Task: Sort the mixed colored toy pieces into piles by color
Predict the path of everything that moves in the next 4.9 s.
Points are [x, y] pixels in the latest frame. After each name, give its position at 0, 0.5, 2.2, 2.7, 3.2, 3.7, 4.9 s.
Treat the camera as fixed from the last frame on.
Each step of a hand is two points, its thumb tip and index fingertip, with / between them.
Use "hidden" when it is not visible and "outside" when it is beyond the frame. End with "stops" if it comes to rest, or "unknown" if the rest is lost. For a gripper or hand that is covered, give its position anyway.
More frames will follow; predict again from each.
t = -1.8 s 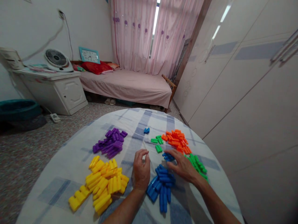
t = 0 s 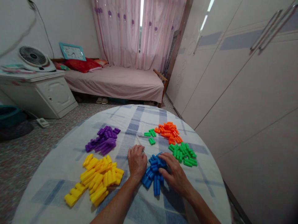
green toy piece: [153, 134] [153, 134] [153, 134] [153, 134] [152, 132] hidden [177, 139]
pile of orange toy pieces: [169, 133] [169, 133] [166, 130] [160, 124] stops
right hand: [162, 167]/[159, 156] [150, 143]/[152, 139] [168, 140]/[172, 130] [160, 132]/[164, 122] [153, 135]/[152, 131] [152, 136]/[151, 134] [177, 140]/[177, 138]

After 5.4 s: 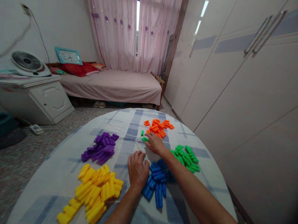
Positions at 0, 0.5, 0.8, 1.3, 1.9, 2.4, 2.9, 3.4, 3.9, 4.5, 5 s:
green toy piece: [145, 139] [143, 139] [142, 139] [171, 146] hidden hidden hidden hidden hidden hidden hidden
pile of orange toy pieces: [158, 128] [158, 128] [158, 128] [158, 128] [158, 128] [158, 128] [158, 128] [158, 128] [158, 128] [156, 131] [150, 132]
pile of blue toy pieces: [157, 181] [157, 181] [157, 181] [157, 181] [157, 181] [157, 182] [152, 205] [156, 198] [151, 190] stops
left hand: [144, 161]/[146, 155] [144, 160]/[146, 155] [144, 160]/[145, 155] [144, 160]/[145, 155] [147, 157]/[147, 153] [158, 167]/[160, 161] [153, 187]/[157, 184] outside/[161, 191] [153, 176]/[153, 163] [143, 157]/[145, 152] [142, 157]/[145, 151]
right hand: [148, 141]/[146, 135] [140, 140]/[140, 136] [143, 142]/[141, 136] [170, 149]/[166, 140] [188, 159]/[186, 152] [161, 167]/[159, 158] [156, 186]/[152, 179] [168, 179]/[162, 169] [171, 150]/[168, 142] [167, 120]/[166, 120] [152, 124]/[152, 124]

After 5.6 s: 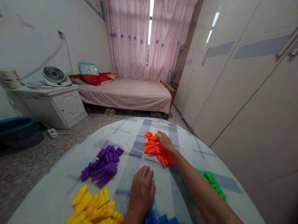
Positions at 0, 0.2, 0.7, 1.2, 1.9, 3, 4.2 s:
pile of purple toy pieces: [103, 166] [103, 166] [103, 166] [103, 166] [109, 160] [118, 154] [118, 154]
pile of yellow toy pieces: [95, 208] [95, 208] [95, 208] [95, 208] [95, 208] hidden outside
left hand: [150, 182]/[154, 173] [151, 181]/[155, 174] [153, 182]/[155, 175] [140, 182]/[140, 165] [109, 180]/[101, 157] unknown
right hand: [159, 134]/[158, 132] [173, 142]/[174, 140] [176, 174]/[175, 161] outside/[186, 201] outside/[184, 207] outside/[184, 211] outside/[186, 215]

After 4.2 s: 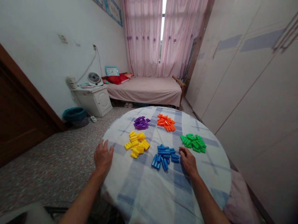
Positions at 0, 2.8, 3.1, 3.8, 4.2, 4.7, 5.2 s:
pile of green toy pieces: [194, 143] [194, 143] [194, 143] [179, 141] [173, 141] stops
left hand: [112, 146]/[108, 141] [160, 142]/[160, 135] [161, 139]/[162, 138] [160, 140]/[161, 138] [153, 135]/[154, 135] [152, 136]/[155, 133] [159, 134]/[159, 129]
right hand: [182, 152]/[179, 148] [139, 219]/[139, 213] [166, 199]/[161, 193] [184, 134]/[182, 132] [202, 133]/[204, 133] [204, 132]/[205, 134] [196, 129]/[197, 127]

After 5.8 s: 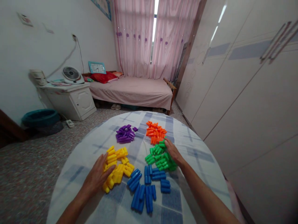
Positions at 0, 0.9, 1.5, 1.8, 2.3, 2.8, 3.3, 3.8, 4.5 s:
pile of blue toy pieces: [147, 187] [147, 187] [149, 185] [153, 165] [140, 160] [141, 160] [138, 158] stops
pile of yellow toy pieces: [116, 167] [141, 161] [140, 179] [140, 179] [140, 179] [140, 179] [133, 156] [130, 150] [133, 146]
left hand: [110, 166]/[109, 154] [143, 150]/[142, 139] [152, 206]/[156, 187] [152, 172]/[154, 162] [165, 193]/[170, 178] [157, 173]/[161, 170] [128, 144]/[127, 137] [124, 146]/[123, 141] [134, 184]/[135, 157]
right hand: [166, 141]/[163, 138] [175, 166]/[175, 159] stops

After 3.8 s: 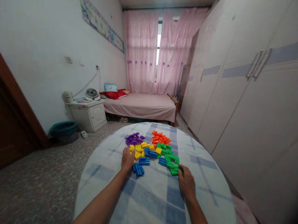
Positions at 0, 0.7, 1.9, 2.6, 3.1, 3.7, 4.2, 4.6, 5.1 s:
pile of green toy pieces: [168, 157] [168, 157] [169, 157] [164, 149] [163, 150] [161, 149] stops
pile of yellow toy pieces: [139, 151] [141, 150] [143, 150] [144, 147] [142, 145] stops
left hand: [133, 150]/[132, 146] [141, 183]/[143, 159] [136, 147]/[137, 145] [137, 147]/[138, 145] [138, 147]/[138, 145] [137, 148]/[138, 146] [136, 146]/[138, 144] [134, 140]/[131, 136] [138, 136]/[135, 133]
right hand: [180, 170]/[178, 166] [180, 170]/[178, 166] [172, 173]/[176, 162] [160, 151]/[163, 145] [170, 151]/[171, 150] [170, 146]/[169, 144] [173, 150]/[172, 149] stops

